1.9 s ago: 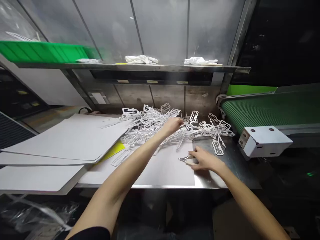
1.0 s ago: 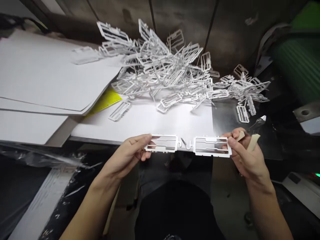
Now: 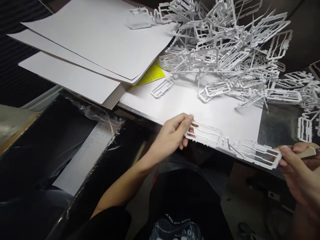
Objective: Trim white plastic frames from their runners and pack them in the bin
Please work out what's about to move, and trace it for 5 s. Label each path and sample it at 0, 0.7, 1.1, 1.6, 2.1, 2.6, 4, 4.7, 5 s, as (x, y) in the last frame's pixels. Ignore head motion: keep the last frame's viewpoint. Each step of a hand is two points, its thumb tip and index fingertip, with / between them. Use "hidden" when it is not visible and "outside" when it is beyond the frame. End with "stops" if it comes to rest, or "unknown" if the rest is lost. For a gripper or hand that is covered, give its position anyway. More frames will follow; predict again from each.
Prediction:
beige-handled cutting pliers: (309, 153) (312, 157) outside outside outside outside (236, 168) (235, 157) (234, 156)
white plastic frame: (204, 134) (208, 139) (207, 144) (205, 156) (209, 113) (198, 116) (205, 141) (211, 143) (210, 143)
white plastic frame: (259, 154) (274, 150) (272, 147) (261, 149) (255, 138) (247, 142) (265, 137) (264, 139) (262, 139)
left hand: (199, 117)/(194, 130) (208, 146)/(202, 131) (206, 136)/(202, 135) (202, 145)/(194, 150) (193, 146)/(195, 147) (215, 163)/(229, 161) (212, 144)/(202, 128) (218, 148)/(207, 132) (221, 153)/(208, 134)
right hand: (276, 150)/(294, 151) (280, 152)/(304, 152) (287, 147)/(305, 147) (311, 151)/(315, 145) (310, 155)/outside (280, 153)/(291, 154) (232, 170)/(225, 172) (234, 158)/(227, 167) (233, 157)/(229, 169)

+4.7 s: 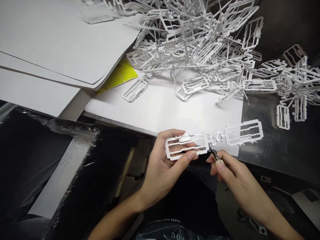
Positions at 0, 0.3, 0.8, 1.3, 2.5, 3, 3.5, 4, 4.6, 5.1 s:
beige-handled cutting pliers: (216, 157) (215, 155) (210, 144) (236, 141) (240, 143) stops
white plastic frame: (186, 146) (186, 147) (181, 144) (168, 142) (179, 141) (184, 138) (189, 135) (193, 132) (190, 132) (189, 133)
white plastic frame: (243, 133) (242, 133) (232, 124) (231, 119) (226, 115) (230, 108) (233, 101) (233, 101) (233, 104) outside
left hand: (195, 152)/(182, 135) (198, 156)/(184, 136) (196, 152)/(182, 133) (185, 150)/(171, 127) (185, 141)/(176, 123) unknown
right hand: (214, 159)/(210, 168) (213, 158)/(212, 169) (210, 148)/(211, 162) (227, 145)/(238, 128) (231, 111)/(224, 110) unknown

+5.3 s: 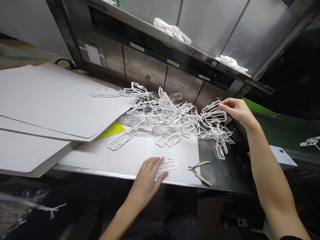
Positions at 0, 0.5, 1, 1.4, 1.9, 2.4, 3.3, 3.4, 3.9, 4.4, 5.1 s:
beige-handled cutting pliers: (198, 172) (198, 172) (198, 172) (198, 172) (198, 172) (197, 179) (201, 181) (201, 182) (199, 179) (204, 171) (202, 166)
white plastic frame: (214, 113) (214, 129) (176, 173) (153, 168) (164, 159) (154, 174) (174, 181) (175, 181) (177, 179) (182, 165) (182, 165)
white plastic frame: hidden (187, 158) (187, 158) (190, 158) (202, 144) stops
curved white plastic runner: hidden hidden hidden (149, 146) (174, 148) (163, 154) (194, 163) (195, 163) (196, 163) (197, 157) hidden
left hand: (165, 171)/(165, 159) (167, 167)/(168, 159) (172, 174)/(177, 167) (155, 167)/(158, 165) (165, 166)/(168, 162) (158, 165)/(161, 173) (177, 166)/(184, 178) (177, 166)/(184, 178) (178, 167)/(183, 175) (177, 178)/(173, 158) (178, 174)/(174, 160)
right hand: (218, 106)/(220, 106) (221, 131)/(223, 132) (186, 181)/(181, 179) (193, 159)/(196, 151) (202, 149)/(207, 142) (205, 185)/(196, 169) (199, 185)/(204, 196) (199, 185)/(203, 196) (198, 180)/(205, 193) (202, 169)/(205, 184) (201, 166)/(205, 180)

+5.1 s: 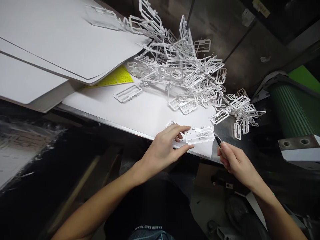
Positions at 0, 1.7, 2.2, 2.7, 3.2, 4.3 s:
beige-handled cutting pliers: (219, 143) (225, 149) stops
white plastic frame: (173, 127) hidden hidden (117, 118) stops
white plastic frame: (199, 136) hidden hidden (132, 114) stops
white plastic frame: hidden hidden hidden (255, 81) (183, 127) (170, 129)
white plastic frame: hidden (241, 133) (239, 128) (233, 128) (230, 149) (228, 139)
curved white plastic runner: hidden hidden hidden (245, 105) (206, 137) (201, 132)

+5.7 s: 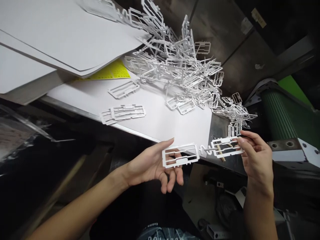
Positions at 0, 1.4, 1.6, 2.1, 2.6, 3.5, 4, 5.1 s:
beige-handled cutting pliers: (221, 152) (214, 153) (211, 152) (210, 152) (208, 148) (217, 140) (230, 142) (208, 180)
white plastic frame: (181, 155) (185, 137) (184, 138) (187, 141) (188, 142) (162, 122) (157, 127) (157, 127)
white plastic frame: (228, 147) (227, 124) (228, 127) (229, 132) (228, 131) (210, 134) (180, 169) (182, 200)
curved white plastic runner: (206, 151) (205, 131) (205, 133) (207, 136) (206, 136) (195, 163) (189, 178) (194, 183)
left hand: (177, 139)/(179, 165) (181, 143)/(185, 129) (180, 143)/(186, 130) (181, 146)/(188, 133) (182, 147)/(189, 133) (171, 138)/(175, 125) (189, 154)/(193, 141) (191, 185)/(191, 183)
right hand: (239, 137)/(241, 133) (211, 154)/(204, 146) (208, 154)/(202, 148) (205, 153)/(199, 147) (204, 150)/(201, 153) (204, 141)/(212, 139) (214, 140)/(221, 139) (191, 190)/(195, 180)

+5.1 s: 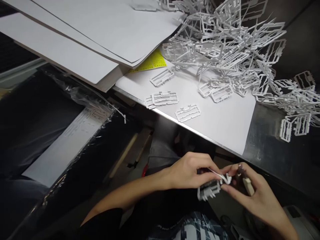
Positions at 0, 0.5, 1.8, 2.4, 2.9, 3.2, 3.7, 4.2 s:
beige-handled cutting pliers: (246, 181) (290, 138) (257, 142) (256, 141) (259, 134) (262, 137) (270, 145) (270, 145)
white plastic frame: (209, 191) (233, 145) (231, 132) (231, 133) (236, 131) (243, 137) (214, 128) (194, 120)
curved white plastic runner: (226, 179) (264, 136) (263, 126) (258, 124) (258, 124) (255, 115) hidden hidden
left hand: (222, 180)/(223, 177) (230, 157)/(232, 136) (223, 139)/(233, 123) (223, 140)/(233, 125) (230, 124)/(246, 139) (239, 128)/(254, 145) unknown
right hand: (222, 184)/(227, 176) (266, 132)/(271, 135) (258, 147)/(246, 144) (256, 142)/(252, 154) (252, 133)/(259, 119) (249, 116)/(246, 110) unknown

